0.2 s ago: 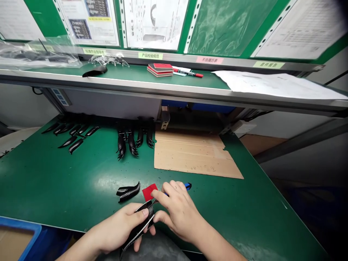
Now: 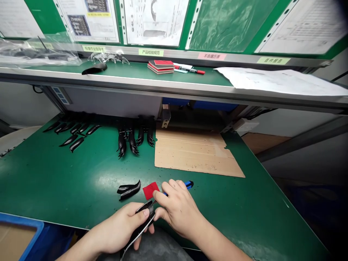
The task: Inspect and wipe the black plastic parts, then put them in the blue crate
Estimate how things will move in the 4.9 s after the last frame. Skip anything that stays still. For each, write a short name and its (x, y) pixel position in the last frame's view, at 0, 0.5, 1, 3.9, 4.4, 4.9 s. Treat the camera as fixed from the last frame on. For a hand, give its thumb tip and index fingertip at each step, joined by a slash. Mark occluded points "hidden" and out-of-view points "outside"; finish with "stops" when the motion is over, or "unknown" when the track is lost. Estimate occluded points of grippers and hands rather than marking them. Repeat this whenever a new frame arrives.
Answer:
blue utility knife: (183, 187) (181, 196) (182, 196) outside outside (224, 238)
pair of long black plastic parts: (140, 224) (145, 226) (139, 215) outside outside hidden
left hand: (151, 207)/(153, 228) (152, 212)/(148, 229) (143, 198)/(149, 197) unknown
right hand: (153, 215)/(159, 199) (153, 222)/(163, 219) (157, 219)/(155, 201) outside outside (215, 234)/(214, 231)

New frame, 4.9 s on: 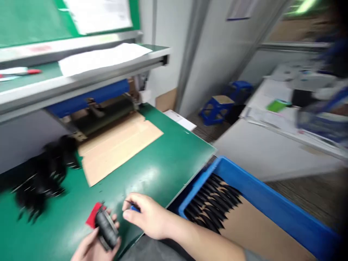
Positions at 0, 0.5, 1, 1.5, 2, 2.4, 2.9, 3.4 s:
blue utility knife: (134, 208) (104, 215) (64, 224) (84, 203) (53, 242) (72, 230) (91, 218) (100, 217)
pair of short curved black plastic parts: hidden outside outside outside outside (20, 260) outside outside
right hand: (124, 214)/(125, 211) outside outside/(46, 240) outside/(71, 236) outside/(58, 250) outside outside/(55, 245) outside/(63, 257)

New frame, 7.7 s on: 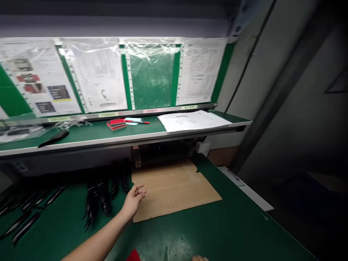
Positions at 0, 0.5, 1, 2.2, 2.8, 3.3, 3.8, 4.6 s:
blue utility knife: hidden hidden outside (204, 256) stops
red and grey wiping pad: (134, 256) (134, 256) (134, 256) outside outside (120, 256) outside outside
bunch of black plastic parts: hidden hidden (151, 230) outside outside outside outside outside
left hand: (144, 191)/(143, 186) (160, 162)/(156, 159) (119, 242)/(124, 245) (79, 257)/(90, 255) outside outside outside outside

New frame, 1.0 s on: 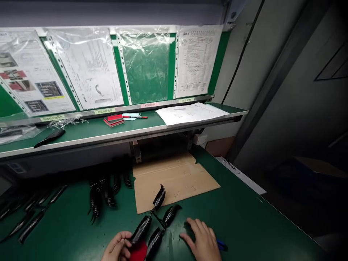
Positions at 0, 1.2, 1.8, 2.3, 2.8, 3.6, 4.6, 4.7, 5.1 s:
blue utility knife: (219, 244) (207, 238) stops
red and grey wiping pad: (138, 251) (126, 251) outside (128, 245) (124, 253) outside outside outside outside
bunch of black plastic parts: (154, 220) outside outside outside outside outside outside outside outside
left hand: (125, 232)/(130, 235) (87, 249)/(98, 247) outside outside outside outside outside outside outside
right hand: (183, 233)/(187, 220) outside/(125, 245) (129, 259)/(128, 241) (137, 230)/(123, 240) (134, 240)/(128, 235) outside/(117, 260) outside outside outside

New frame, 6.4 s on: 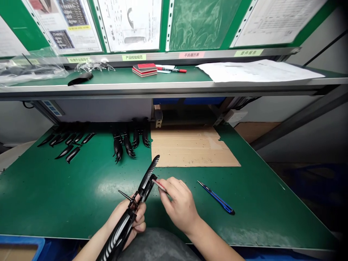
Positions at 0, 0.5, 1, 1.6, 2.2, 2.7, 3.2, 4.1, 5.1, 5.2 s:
red and grey wiping pad: (160, 186) (160, 195) hidden hidden (165, 195) stops
bunch of black plastic parts: (133, 204) (133, 206) (142, 205) (153, 203) (141, 180) (125, 182) (134, 203) (133, 190) (135, 185) (138, 193)
short curved black plastic part: hidden hidden hidden (159, 189) (171, 174) hidden hidden hidden hidden hidden
short curved black plastic part: hidden hidden hidden hidden (143, 153) (129, 163) (133, 190) hidden hidden hidden
left hand: (140, 194)/(139, 205) (142, 194)/(142, 198) unknown
right hand: (164, 185)/(158, 180) (164, 190)/(154, 193) (168, 200)/(160, 193) (159, 189)/(158, 189) (164, 173)/(165, 170) (143, 195)/(141, 187) (140, 211)/(142, 209) unknown

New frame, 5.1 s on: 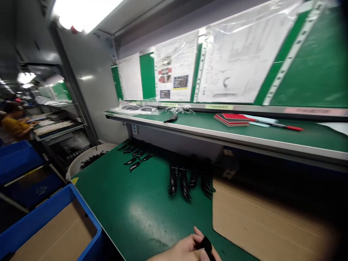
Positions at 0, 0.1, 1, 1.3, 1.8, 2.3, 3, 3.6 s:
bunch of black plastic parts: (206, 249) outside outside outside outside outside outside outside
left hand: (211, 254)/(213, 250) outside outside outside outside unknown

